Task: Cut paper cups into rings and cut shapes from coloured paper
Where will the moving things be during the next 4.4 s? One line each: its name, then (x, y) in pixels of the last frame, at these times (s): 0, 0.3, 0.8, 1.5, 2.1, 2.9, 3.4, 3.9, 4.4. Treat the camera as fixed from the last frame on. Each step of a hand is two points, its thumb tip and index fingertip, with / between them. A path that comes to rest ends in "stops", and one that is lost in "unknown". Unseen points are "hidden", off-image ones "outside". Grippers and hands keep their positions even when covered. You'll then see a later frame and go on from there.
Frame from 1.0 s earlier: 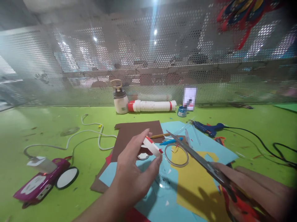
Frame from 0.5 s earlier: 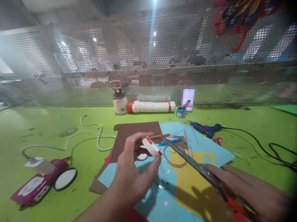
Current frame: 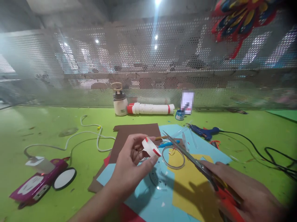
white and red paper cup base: (151, 147) (152, 148) (152, 147) (148, 145) (150, 145) (157, 156) (173, 170) (173, 170) (161, 157)
red-handled scissors: (210, 176) (204, 167) (200, 179) (199, 165) (207, 152) (198, 162) (183, 153) (177, 156) (196, 153)
left hand: (157, 155)/(148, 140) (159, 156)/(150, 139) (157, 154)/(153, 135) (154, 153)/(150, 135) (156, 156)/(149, 135) (163, 172)/(157, 136) (178, 189)/(176, 157) (167, 159)/(185, 164) (155, 153)/(163, 145)
right hand: (212, 185)/(199, 164) (206, 174)/(194, 160) (212, 187)/(193, 170) (207, 175)/(194, 160) (207, 156)/(202, 145) (190, 169)/(185, 164) (173, 161)/(174, 148) (182, 168)/(173, 143) (188, 164)/(183, 146)

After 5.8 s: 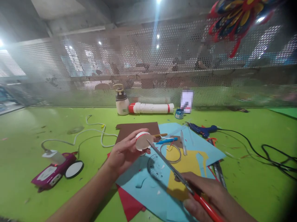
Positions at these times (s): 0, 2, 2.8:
left hand: (137, 138)/(147, 130) (144, 145)/(151, 135) (146, 144)/(151, 134)
right hand: (179, 199)/(179, 195) (180, 200)/(179, 197) (180, 197)/(174, 185)

